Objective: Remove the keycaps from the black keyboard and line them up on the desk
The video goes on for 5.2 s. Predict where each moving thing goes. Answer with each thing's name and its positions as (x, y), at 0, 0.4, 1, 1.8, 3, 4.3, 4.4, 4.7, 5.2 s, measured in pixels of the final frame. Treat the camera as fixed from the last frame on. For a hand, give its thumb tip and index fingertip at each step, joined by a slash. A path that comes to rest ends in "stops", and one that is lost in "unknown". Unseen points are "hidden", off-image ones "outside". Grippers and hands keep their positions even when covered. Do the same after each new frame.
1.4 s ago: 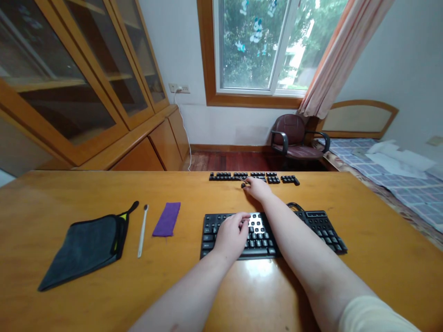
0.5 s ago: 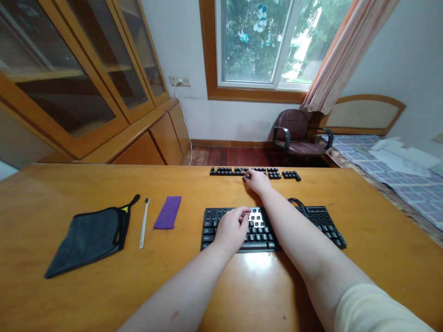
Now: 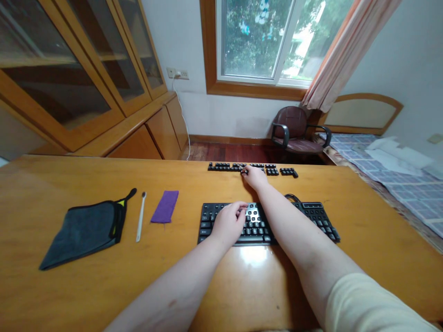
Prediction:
wire keycap puller: (246, 170) (246, 169) (247, 167) (259, 160) (264, 200) (260, 204) stops
left hand: (243, 212)/(248, 207) (242, 212)/(248, 207) (242, 212)/(247, 206) (252, 223)/(257, 218) (262, 242)/(266, 223) stops
right hand: (243, 174)/(243, 172) (244, 174)/(243, 171) (243, 170)/(245, 168) (258, 162)/(256, 169) (260, 198)/(259, 206) (255, 205)/(254, 209) stops

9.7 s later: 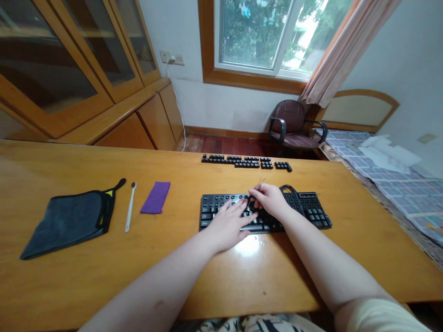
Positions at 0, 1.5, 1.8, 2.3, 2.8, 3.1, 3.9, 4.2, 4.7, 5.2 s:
wire keycap puller: (258, 189) (267, 191) (267, 192) (263, 197) (261, 199) (259, 204) (260, 215) (259, 209) (256, 206) (235, 161)
black keycap: hidden (252, 203) (252, 204) (245, 205) (236, 204) (235, 205) (235, 200) (240, 204) (246, 200) (230, 165)
left hand: (250, 233)/(257, 215) (250, 233)/(258, 214) (249, 234)/(256, 213) (242, 211)/(243, 196) (241, 207)/(243, 200) (239, 207)/(243, 200) (236, 202)/(235, 194) (238, 205)/(239, 192) (239, 206)/(242, 194) (238, 210)/(241, 201)
right hand: (249, 191)/(252, 197) (260, 187)/(258, 198) (258, 188)/(257, 199) (252, 198)/(250, 204) (250, 199)/(246, 202) (246, 209)/(242, 207) (248, 217)/(244, 213) (250, 209)/(246, 203) (246, 206)/(245, 198) (231, 168)/(233, 165)

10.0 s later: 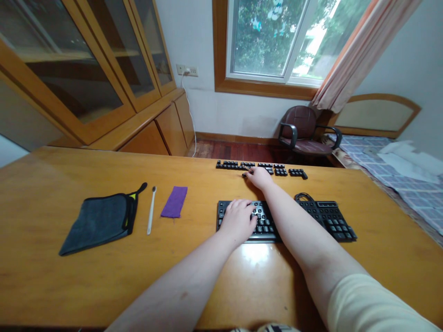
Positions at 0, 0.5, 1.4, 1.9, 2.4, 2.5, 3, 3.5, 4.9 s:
black keyboard: (284, 221) (284, 221) (284, 221) (284, 221) (284, 221) (284, 221) (284, 220) (298, 219) (297, 218)
wire keycap puller: (249, 171) (249, 171) (249, 168) (249, 168) (251, 166) (255, 164) (261, 162) (279, 171) (278, 205)
left hand: (256, 217)/(257, 209) (256, 216)/(257, 208) (256, 217)/(258, 209) (256, 217)/(257, 209) (256, 217)/(257, 209) (256, 217)/(257, 209) (254, 215)/(258, 209) (264, 227)/(264, 211) (264, 238)/(271, 217)
right hand: (245, 173)/(248, 175) (246, 177)/(245, 175) (247, 173)/(247, 171) (247, 172)/(247, 171) (249, 170)/(250, 169) (252, 167)/(253, 167) (258, 164)/(259, 165) (280, 163)/(271, 174) (273, 205)/(270, 208)

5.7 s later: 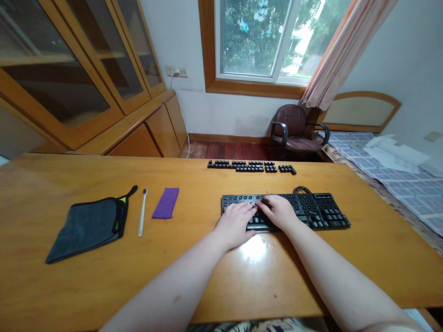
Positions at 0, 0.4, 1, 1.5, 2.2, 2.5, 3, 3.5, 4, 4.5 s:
wire keycap puller: (266, 202) (265, 203) (273, 200) (267, 205) (267, 210) (267, 210) (267, 212) (266, 215) (264, 216) (265, 212)
black keycap: hidden hidden (254, 210) (246, 210) (245, 211) (243, 211) (241, 208) (239, 208) stops
left hand: (257, 234)/(259, 209) (258, 236)/(259, 207) (255, 222)/(255, 203) (251, 213)/(252, 206) (250, 214)/(252, 208) (248, 212)/(251, 206) (249, 207)/(252, 205) (246, 207)/(250, 205) (245, 208)/(248, 204) (244, 205)/(246, 201)
right hand: (259, 203)/(261, 206) (259, 205)/(257, 206) (264, 201)/(261, 202) (258, 207)/(254, 206) (254, 213)/(250, 210) (255, 213)/(251, 209) (256, 214)/(251, 210) (254, 217)/(249, 212) (253, 218)/(249, 212) (255, 213)/(251, 214)

